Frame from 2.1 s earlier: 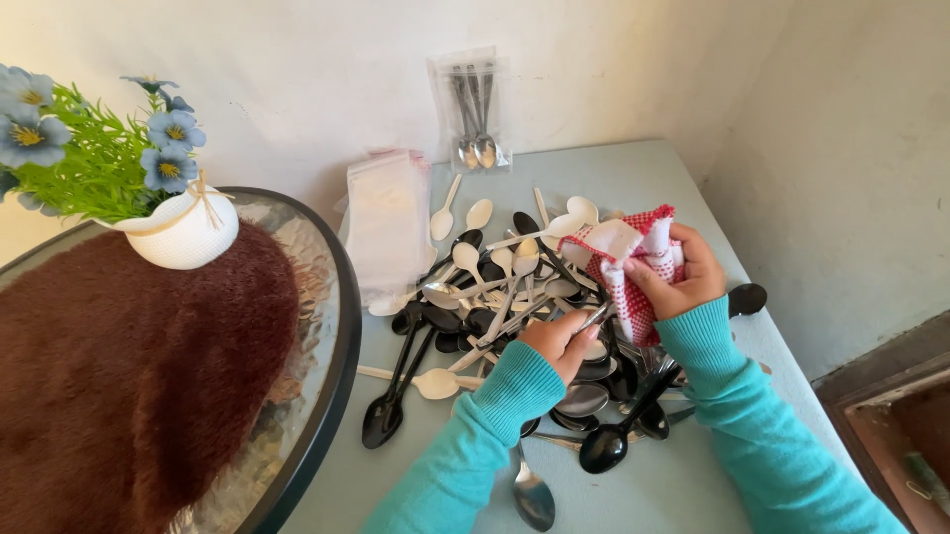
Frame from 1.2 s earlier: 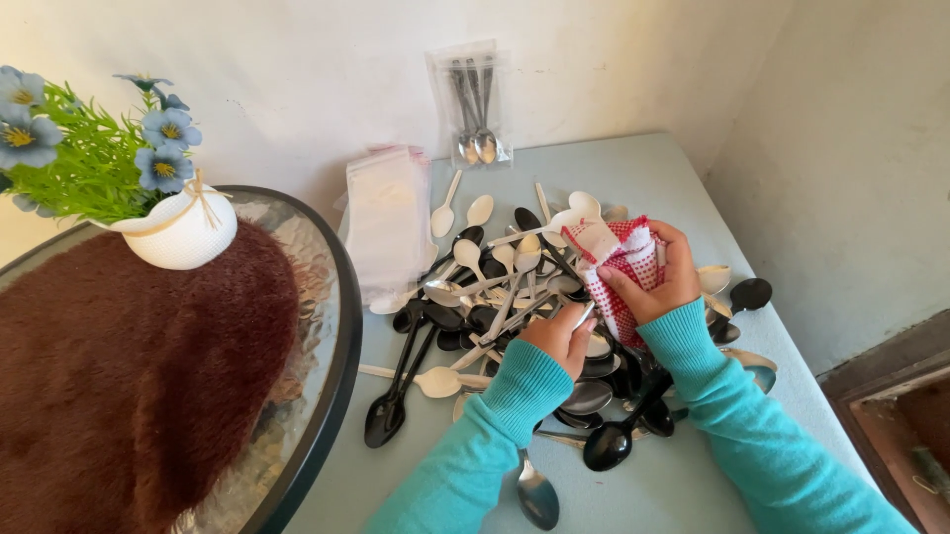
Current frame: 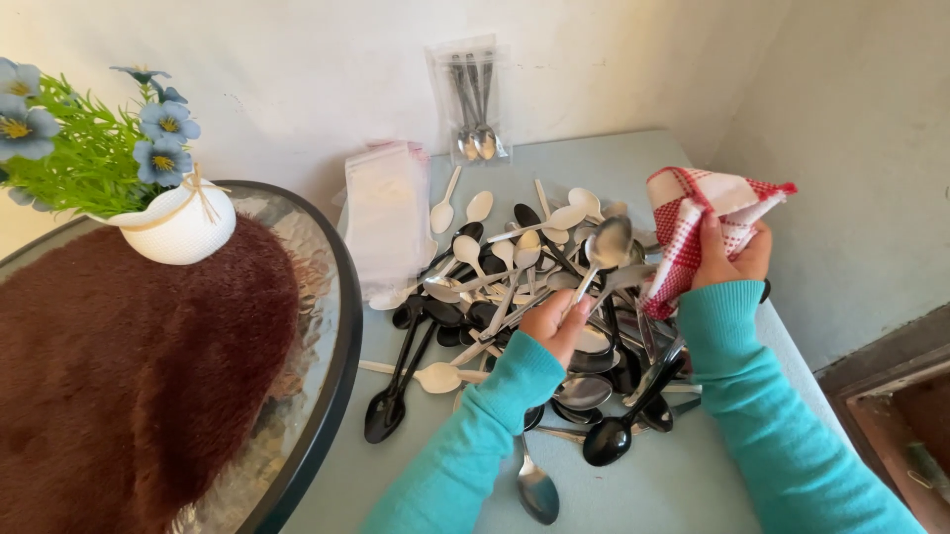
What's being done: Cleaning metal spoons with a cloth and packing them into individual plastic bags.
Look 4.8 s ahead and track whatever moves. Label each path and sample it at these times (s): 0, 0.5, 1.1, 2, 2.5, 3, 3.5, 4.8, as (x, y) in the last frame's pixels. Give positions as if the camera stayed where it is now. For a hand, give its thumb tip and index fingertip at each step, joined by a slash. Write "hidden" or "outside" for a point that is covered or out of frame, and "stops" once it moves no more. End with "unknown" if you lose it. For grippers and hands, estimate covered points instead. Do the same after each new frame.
red and white checkered cloth: (698, 220) (582, 265) (602, 274) (601, 272) (675, 223) (547, 302) (640, 241) (601, 249)
metal spoon: (597, 266) (577, 257) (581, 263) (582, 261) (604, 266) (607, 244) (596, 289) (571, 295)
metal spoon: hidden hidden (614, 237) (615, 242) (617, 273) (633, 255) (615, 297) hidden
left hand: (584, 304)/(591, 312) (584, 292)/(591, 292) (575, 293)/(583, 316) (573, 299)/(589, 291) (588, 305)/(589, 314) (577, 308)/(583, 313) (592, 312)/(602, 317) (572, 303)/(584, 308)
right hand: (713, 215)/(732, 214) (596, 265)/(589, 246) (604, 264)/(611, 251) (599, 276)/(613, 254) (688, 231)/(707, 219) (553, 322)/(537, 297) (687, 237)/(655, 215) (642, 252)/(603, 237)

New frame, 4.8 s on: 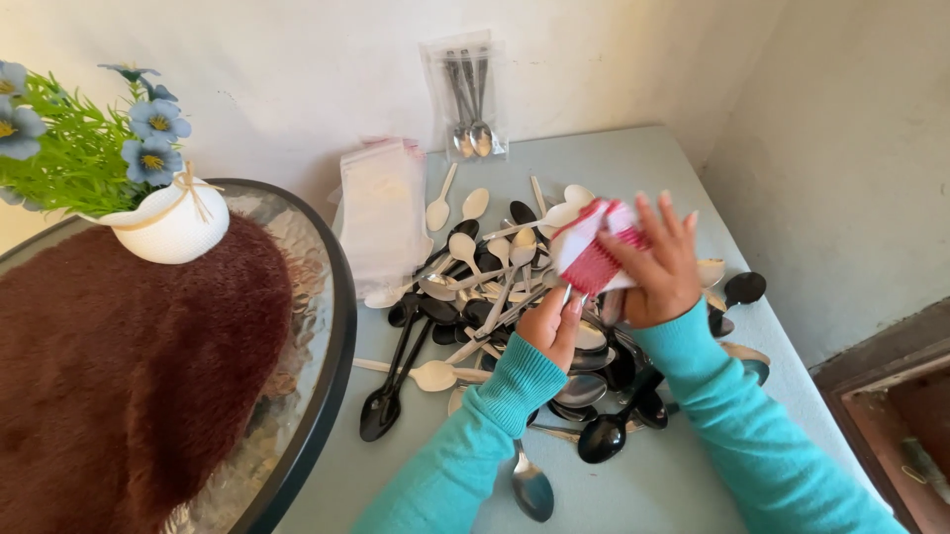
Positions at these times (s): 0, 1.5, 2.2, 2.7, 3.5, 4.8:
red and white checkered cloth: (597, 249) (610, 282) (615, 286) (664, 226) (774, 205) (575, 270)
metal spoon: (567, 295) (577, 254) (575, 257) (597, 264) (599, 267) hidden
left hand: (568, 303)/(580, 308) (568, 290)/(576, 312) (569, 294)/(575, 306) (578, 303)/(580, 308) (580, 304)/(575, 315) (578, 317)/(573, 331)
right hand: (639, 252)/(599, 237) (579, 287)/(595, 272) (625, 247)/(615, 264) (655, 241)/(661, 210) (752, 217)/(825, 205) (609, 270)/(575, 260)

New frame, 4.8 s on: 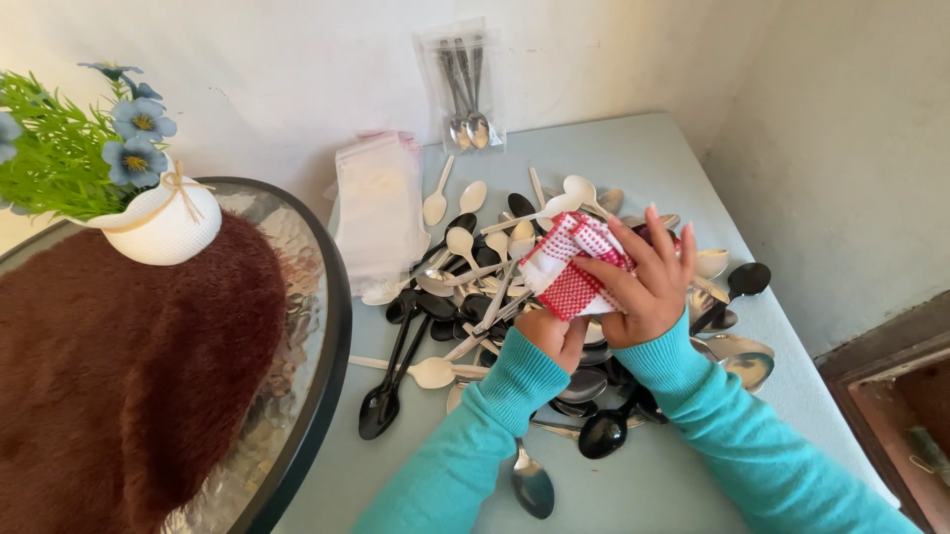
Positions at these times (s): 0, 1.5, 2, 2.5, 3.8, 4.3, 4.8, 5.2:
red and white checkered cloth: (573, 267) (643, 221) (653, 246) (633, 261) (643, 258) (602, 306) (658, 258) (615, 297)
metal spoon: hidden (587, 258) (593, 252) (594, 253) (589, 253) (605, 252) (610, 261) (614, 250)
left hand: (578, 313)/(573, 327) (574, 302)/(583, 307) (569, 296)/(574, 304) (575, 296)/(575, 302) (574, 296)/(572, 302) (582, 302)/(579, 298) stops
right hand: (608, 266)/(572, 257) (633, 244)/(637, 209) (623, 260)/(632, 233) (608, 261)/(621, 248) (684, 228)/(626, 218) (607, 264)/(602, 256) (683, 223)/(682, 213) (623, 255)/(617, 259)

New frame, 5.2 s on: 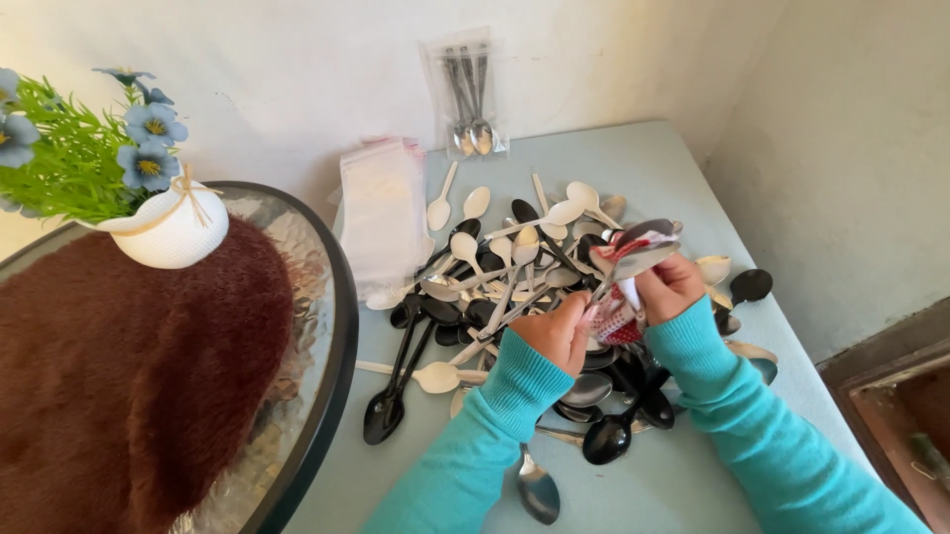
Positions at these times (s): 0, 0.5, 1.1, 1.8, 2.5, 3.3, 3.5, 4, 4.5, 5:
red and white checkered cloth: (619, 301) (611, 301) (610, 308) (603, 307) (601, 308) (587, 306) (584, 318) (592, 307) (676, 260) (646, 269)
metal spoon: (617, 255) (613, 253) (646, 226) (632, 224) (626, 226) (613, 235) (597, 251) (587, 239) (592, 269) (602, 281)
metal spoon: (616, 277) (616, 281) (612, 277) (608, 276) (606, 276) (516, 264) (530, 262) (524, 261) (610, 287) (613, 291)
left hand: (592, 311)/(588, 305) (594, 316)/(591, 310) (592, 312)/(584, 311) (589, 306)/(582, 308) (590, 305)/(583, 308) (541, 275)/(569, 283) (563, 280)/(587, 280) (550, 282)/(568, 278) (585, 309)/(583, 310) (605, 315)/(593, 344)
right hand: (627, 260)/(621, 263) (621, 277)/(619, 285) (620, 277)/(611, 271) (606, 291)/(600, 276) (603, 294)/(599, 279) (583, 297)/(575, 291) (571, 315)/(565, 307) (574, 293)/(591, 313) (681, 226)/(669, 227) (659, 252)/(655, 235)

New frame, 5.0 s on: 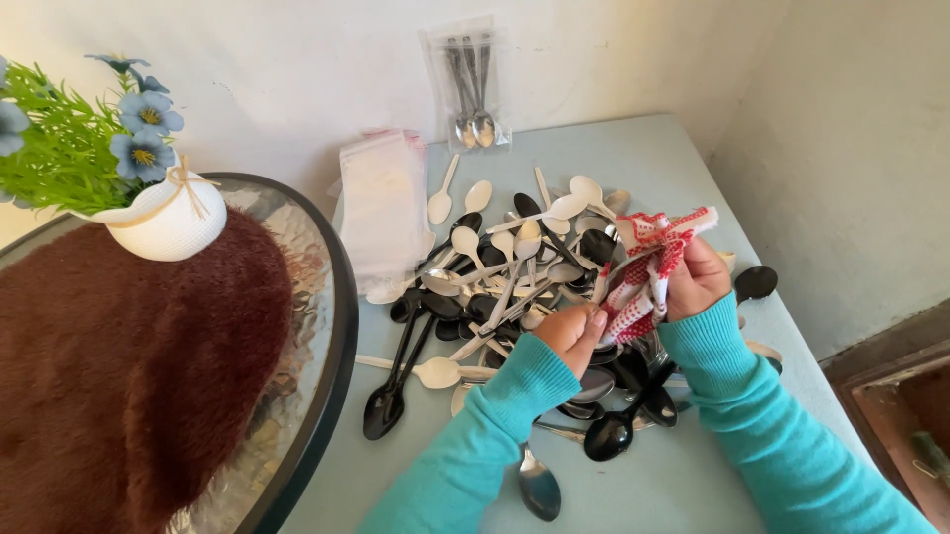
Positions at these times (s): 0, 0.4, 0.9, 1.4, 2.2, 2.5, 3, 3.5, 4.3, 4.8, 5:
red and white checkered cloth: (650, 264) (643, 280) (633, 291) (654, 263) (634, 281) (619, 283) (616, 280) (618, 277) (646, 269) (594, 288) (594, 279)
metal spoon: (606, 276) (612, 280) (631, 251) (618, 272) (634, 241) (630, 240) (627, 238) (643, 217) (656, 229) (621, 220) (570, 202)
metal spoon: (616, 286) (609, 297) (604, 290) (606, 291) (592, 287) (584, 284) (583, 262) (578, 265) (588, 269) (558, 258) (521, 252)
left hand: (608, 310)/(596, 340) (614, 313)/(600, 342) (596, 304)/(592, 340) (603, 305)/(582, 343) (593, 300)/(589, 326) (587, 293)/(589, 324) (583, 284)/(582, 325) (585, 285)/(580, 318) (593, 292)/(584, 326) (556, 278)/(570, 306) (520, 265)/(544, 295)
right hand: (664, 247)/(660, 230) (645, 243)/(646, 241) (622, 257)/(632, 243) (637, 231)/(649, 220) (608, 273)/(610, 260) (599, 275)/(600, 263) (586, 285)/(591, 272) (599, 275)/(600, 267) (638, 247)/(639, 239) (577, 298)/(583, 296) (582, 281)/(591, 241)

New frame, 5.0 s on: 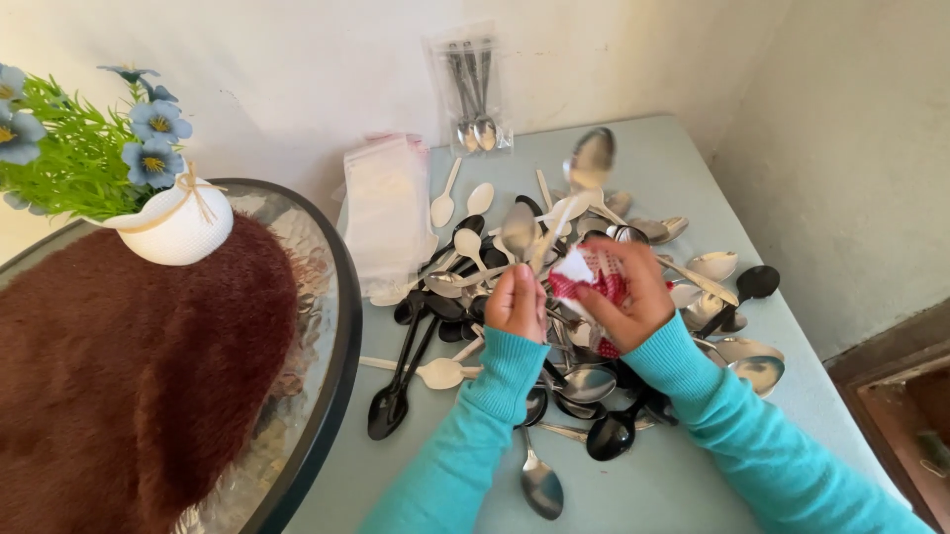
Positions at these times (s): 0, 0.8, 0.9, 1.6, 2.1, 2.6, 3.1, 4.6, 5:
red and white checkered cloth: (585, 282) (543, 283) stops
metal spoon: (568, 205) (629, 250) (609, 248) (585, 257) (580, 257) (586, 254) (604, 242) stops
metal spoon: (520, 255) (519, 254) (514, 254) (564, 257) (573, 260) (564, 269) (580, 256) stops
left hand: (519, 268)/(543, 298) (534, 277)/(554, 276) (534, 277)/(556, 265) (562, 293)/(559, 258) (576, 292)/(559, 242) (566, 279)/(566, 272) (420, 255)/(399, 226) (434, 253)/(407, 247) (412, 243)/(413, 256)
right hand: (580, 284)/(589, 243) (594, 278)/(573, 302) (580, 287)/(562, 308) (575, 308)/(570, 328) (573, 313)/(550, 307) (565, 304)/(566, 323) (580, 281)/(570, 295) stops

